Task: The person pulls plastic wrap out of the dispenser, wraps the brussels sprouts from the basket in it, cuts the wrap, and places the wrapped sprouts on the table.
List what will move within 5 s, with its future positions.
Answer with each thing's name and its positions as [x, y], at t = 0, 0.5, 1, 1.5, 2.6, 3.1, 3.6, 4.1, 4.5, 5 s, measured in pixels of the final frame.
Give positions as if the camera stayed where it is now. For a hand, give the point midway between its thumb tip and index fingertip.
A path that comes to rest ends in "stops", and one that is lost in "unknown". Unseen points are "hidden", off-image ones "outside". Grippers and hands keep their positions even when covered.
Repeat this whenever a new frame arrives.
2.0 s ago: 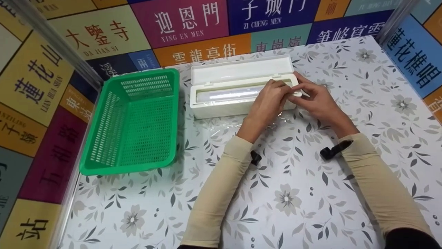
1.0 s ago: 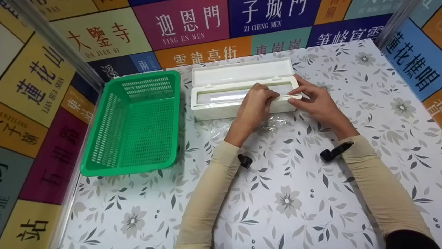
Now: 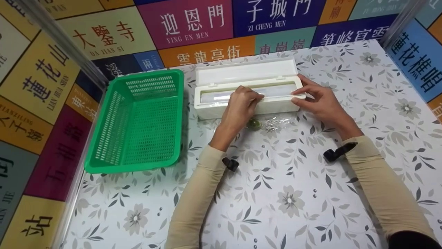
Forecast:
left hand: [266, 95] [266, 95] [258, 95] [245, 97] [225, 99] [229, 99] [225, 99] [223, 99] [220, 98] [215, 99]

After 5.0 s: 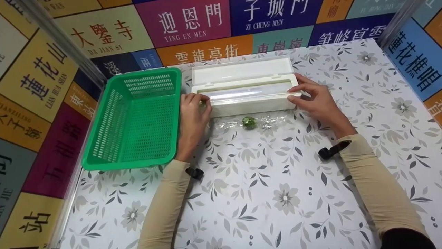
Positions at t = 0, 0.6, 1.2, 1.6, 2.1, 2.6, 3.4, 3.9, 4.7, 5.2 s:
left hand: [212, 97] [208, 98] [203, 99] [204, 98] [209, 104] [210, 106] [214, 124] [212, 132] [213, 124] [248, 114]
right hand: [294, 92] [295, 93] [295, 93] [294, 92] [294, 94] [294, 96] [294, 110] [294, 115] [294, 113] [265, 113]

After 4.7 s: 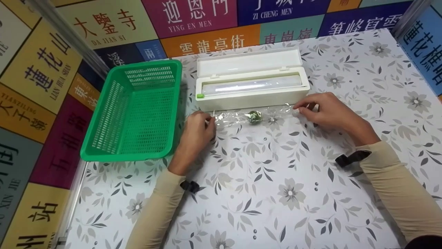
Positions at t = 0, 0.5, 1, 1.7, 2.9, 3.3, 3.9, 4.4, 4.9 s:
brussels sprout in clear plastic wrap: [254, 117] [255, 114] [257, 114] [255, 126] [252, 132] [252, 133] [254, 136] stops
left hand: [218, 117] [254, 107] [261, 110] [256, 125] [255, 127] [254, 127] [255, 133] [259, 137] [255, 133]
right hand: [301, 107] [271, 106] [266, 110] [262, 124] [263, 137] [261, 141] [261, 132] stops

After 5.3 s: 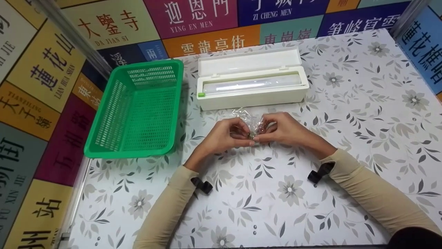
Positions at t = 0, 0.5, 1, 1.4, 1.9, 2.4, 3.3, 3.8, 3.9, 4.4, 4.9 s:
left hand: [255, 136] [257, 136] [257, 134] [253, 132] [255, 134] [255, 131] [256, 126] [255, 125] [256, 126] [255, 123] [255, 127]
right hand: [261, 133] [259, 134] [260, 134] [261, 132] [260, 130] [260, 131] [259, 126] stops

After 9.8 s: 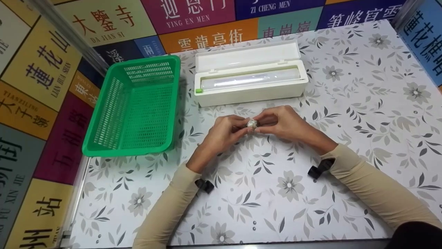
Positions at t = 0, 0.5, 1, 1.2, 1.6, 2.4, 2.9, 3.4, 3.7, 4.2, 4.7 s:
brussels sprout in clear plastic wrap: [252, 125] [250, 124] [250, 123] [250, 122] [251, 124] [254, 128] [256, 130] [256, 130] stops

